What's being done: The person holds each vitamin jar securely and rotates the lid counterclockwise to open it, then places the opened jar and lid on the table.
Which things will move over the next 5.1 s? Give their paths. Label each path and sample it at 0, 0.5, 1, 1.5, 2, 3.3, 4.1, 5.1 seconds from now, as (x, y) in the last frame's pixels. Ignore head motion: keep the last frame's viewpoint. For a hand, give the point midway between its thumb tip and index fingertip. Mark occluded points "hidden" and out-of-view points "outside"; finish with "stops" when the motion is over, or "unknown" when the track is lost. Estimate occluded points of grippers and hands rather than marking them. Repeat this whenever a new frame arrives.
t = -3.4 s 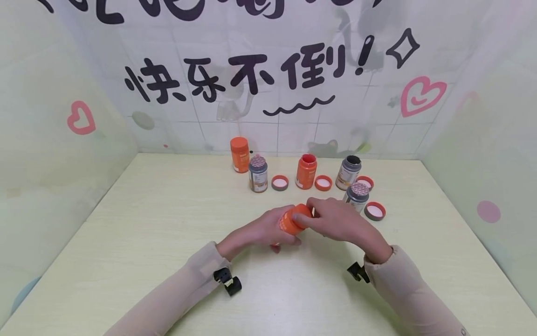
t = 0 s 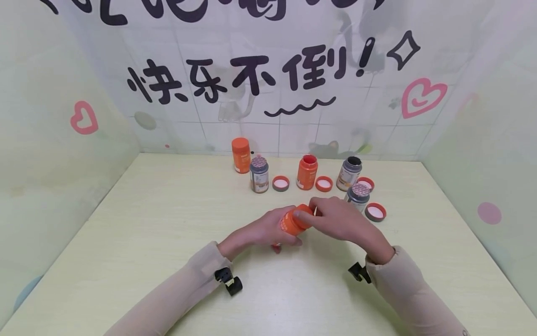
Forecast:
orange vitamin jar: (289, 225) (290, 225) (289, 225) (289, 225) (289, 224) (290, 223) (291, 221) (303, 200)
orange screw lid: (304, 213) (304, 213) (303, 213) (304, 212) (303, 213) (310, 212) (321, 202) (333, 191)
left hand: (297, 230) (297, 229) (297, 230) (298, 229) (296, 230) (295, 231) (296, 228) (304, 194)
right hand: (295, 218) (292, 217) (292, 217) (291, 216) (292, 216) (299, 214) (310, 204) (321, 192)

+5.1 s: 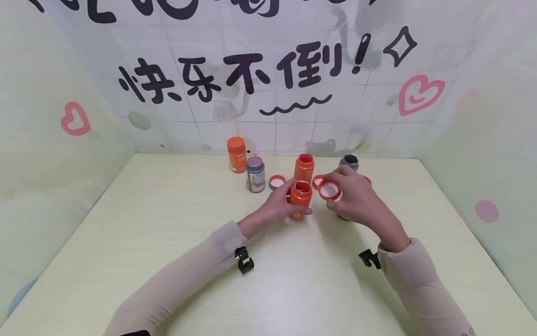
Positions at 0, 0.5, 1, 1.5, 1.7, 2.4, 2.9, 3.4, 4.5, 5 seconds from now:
orange screw lid: (329, 190) (320, 199) (314, 212) (316, 211) (316, 210) (318, 206) (318, 206) (318, 206) hidden hidden
orange vitamin jar with orange lid: (237, 155) (237, 155) (237, 155) (237, 155) (237, 155) (237, 155) (232, 157) (221, 164) (261, 214) (277, 225)
left hand: (300, 194) (292, 192) (240, 168) (216, 160) (219, 155) (230, 153) (226, 151) (220, 157) (266, 220) (284, 230)
right hand: (318, 192) (311, 203) (308, 214) (308, 212) (308, 210) (299, 233) (293, 237) (292, 239) (289, 228) (288, 218)

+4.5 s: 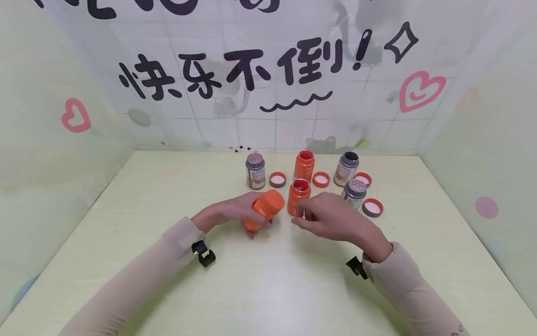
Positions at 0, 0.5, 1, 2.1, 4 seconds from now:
orange vitamin jar with orange lid: (262, 211) (277, 221) (287, 229) stops
left hand: (266, 217) (285, 226) (296, 230) stops

